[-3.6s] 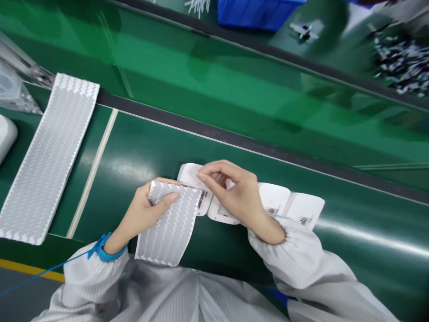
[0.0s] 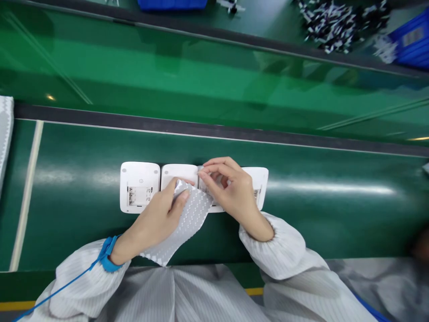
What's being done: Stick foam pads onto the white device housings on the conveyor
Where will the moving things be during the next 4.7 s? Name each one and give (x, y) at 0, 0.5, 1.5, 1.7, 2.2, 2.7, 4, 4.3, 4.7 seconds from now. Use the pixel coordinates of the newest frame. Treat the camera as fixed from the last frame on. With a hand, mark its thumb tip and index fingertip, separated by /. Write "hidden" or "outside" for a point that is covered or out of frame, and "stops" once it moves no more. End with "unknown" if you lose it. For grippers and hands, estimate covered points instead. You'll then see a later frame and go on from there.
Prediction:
folded sheet of foam pads: (180, 222) (182, 221) (196, 221) (195, 221) (197, 220) (196, 220) (223, 222) (224, 221) (230, 220)
left hand: (189, 191)/(194, 186) (189, 190)/(194, 186) (201, 191)/(199, 199) (202, 191)/(202, 197) (202, 191)/(202, 196) (202, 191)/(202, 197) (228, 194)/(217, 204) (226, 193)/(218, 202) (233, 192)/(229, 200)
right hand: (202, 173)/(201, 174) (201, 171)/(205, 175) (212, 171)/(209, 173) (211, 172)/(209, 174) (211, 172)/(208, 175) (210, 172)/(207, 174) (239, 172)/(236, 173) (240, 172)/(241, 173) (244, 187)/(243, 189)

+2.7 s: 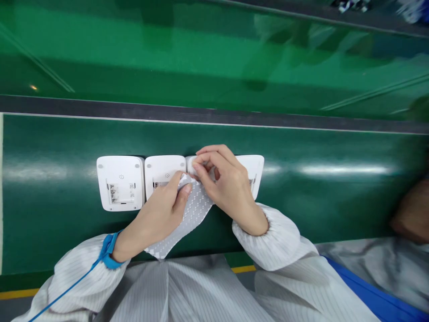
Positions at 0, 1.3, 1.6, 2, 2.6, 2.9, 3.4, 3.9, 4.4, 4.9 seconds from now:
folded sheet of foam pads: (184, 216) (212, 217) (213, 216) (219, 214) (219, 211) (218, 212) (215, 214) (213, 213) (187, 234) (122, 259)
left hand: (190, 185)/(191, 190) (218, 187)/(206, 198) (216, 185)/(207, 196) (223, 184)/(219, 193) (223, 180)/(215, 189) (223, 181)/(219, 188) (222, 180)/(214, 189) (223, 181)/(213, 189) (199, 223)/(184, 210) (134, 236)/(127, 234)
right hand: (198, 164)/(194, 166) (230, 162)/(227, 163) (231, 162)/(232, 163) (234, 179)/(233, 181) (240, 164)/(237, 165) (237, 173)/(239, 171) (275, 158)/(269, 161) (273, 161)/(266, 163) (233, 191)/(233, 194) (136, 228)/(135, 232)

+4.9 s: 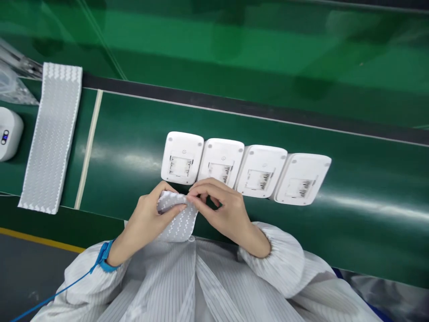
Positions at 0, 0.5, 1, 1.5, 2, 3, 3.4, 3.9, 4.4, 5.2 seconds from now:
folded sheet of foam pads: (174, 217) (156, 214) (156, 214) (157, 213) (165, 212) (166, 214) (172, 215) (162, 205) (163, 199) (177, 221)
white device housing: (182, 158) (182, 158) (182, 158) (182, 158) (182, 158) (182, 158) (182, 158) (173, 153) (221, 27) (194, 54)
left hand: (183, 204)/(176, 201) (166, 198)/(166, 191) (165, 198)/(166, 191) (171, 197)/(172, 192) (177, 196)/(176, 191) (180, 194)/(180, 190) (185, 198)/(184, 195) (170, 186)/(163, 155) (178, 175)/(181, 167) (198, 198)/(202, 193)
right hand: (191, 195)/(190, 197) (172, 179)/(169, 182) (173, 177)/(169, 180) (175, 194)/(176, 193) (192, 182)/(190, 182) (194, 195)/(192, 192) (198, 197)/(197, 198) (177, 155)/(183, 130) (219, 18)/outside (208, 197)/(208, 198)

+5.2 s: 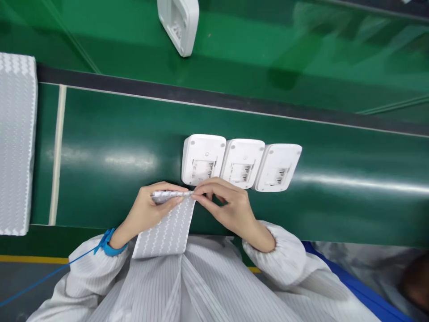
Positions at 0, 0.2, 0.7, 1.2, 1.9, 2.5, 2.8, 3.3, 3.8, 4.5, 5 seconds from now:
folded sheet of foam pads: (166, 224) (166, 227) (164, 225) (170, 225) (175, 226) (175, 216) (165, 204) (180, 210) (198, 221) (193, 223) (204, 225)
white device housing: (204, 159) (204, 159) (204, 159) (204, 159) (204, 159) (205, 157) (185, 132) (259, 7) outside stops
left hand: (185, 198)/(188, 192) (184, 203)/(186, 195) (181, 198)/(181, 190) (186, 198)/(187, 192) (194, 199)/(195, 184) (192, 196)/(172, 150) (184, 179)/(170, 144) (201, 182)/(200, 173) (221, 194)/(225, 189) (218, 194)/(215, 187) (231, 196)/(230, 192)
right hand: (195, 196)/(194, 197) (198, 186)/(199, 187) (197, 183)/(191, 185) (201, 194)/(201, 194) (220, 182)/(216, 183) (218, 162)/(222, 147) (193, 139)/(184, 111) (246, 56)/(267, 9) (238, 196)/(235, 193) (236, 182)/(230, 184) (241, 198)/(237, 198)

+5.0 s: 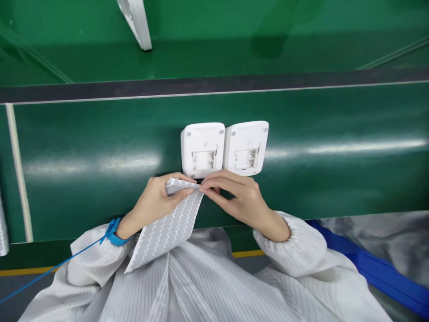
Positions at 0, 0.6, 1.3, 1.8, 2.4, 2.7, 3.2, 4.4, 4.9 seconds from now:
folded sheet of foam pads: (167, 224) (171, 222) (169, 195) (189, 195) (201, 209) (201, 208) (206, 211) (210, 205) (191, 193)
white device housing: (203, 149) (203, 149) (189, 105) outside stops
white device housing: (246, 148) (246, 148) (246, 148) (246, 148) (246, 148) (246, 148) (246, 148) (270, 139) outside
left hand: (195, 190)/(196, 185) (197, 188)/(201, 180) (186, 163)/(182, 139) (210, 167)/(209, 164) (225, 184)/(227, 181) (225, 182)/(226, 177) (231, 187)/(235, 183) (231, 184)/(218, 137) (218, 159)/(220, 148)
right hand: (204, 191)/(199, 191) (221, 174)/(216, 176) (202, 111)/(188, 83) (234, 85)/(233, 66) (244, 170)/(243, 171) (240, 170)/(237, 170) (239, 183)/(238, 182) (265, 146)/(277, 125) outside

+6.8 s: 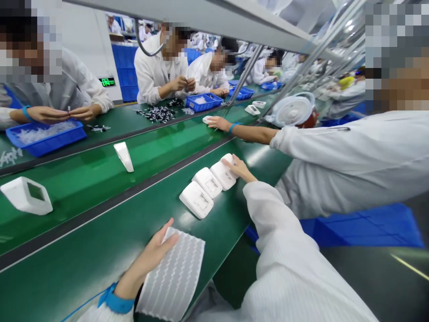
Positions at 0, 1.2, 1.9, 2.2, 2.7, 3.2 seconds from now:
folded sheet of foam pads: (172, 273) outside outside outside outside outside
white device housing: (196, 199) (109, 279) stops
white device housing: (208, 182) (141, 268) stops
white device housing: (223, 175) (157, 239) stops
white device housing: (230, 164) (184, 220) stops
left hand: (179, 232)/(174, 218) outside/(83, 302) (82, 321)/(91, 321) (85, 316)/(97, 303) (89, 314)/(97, 307) (108, 294)/outside
right hand: (223, 161)/(230, 155) (151, 258)/(144, 248) (78, 287)/(81, 290) (79, 284)/(78, 290) (70, 301)/(74, 295) (107, 263)/(108, 265)

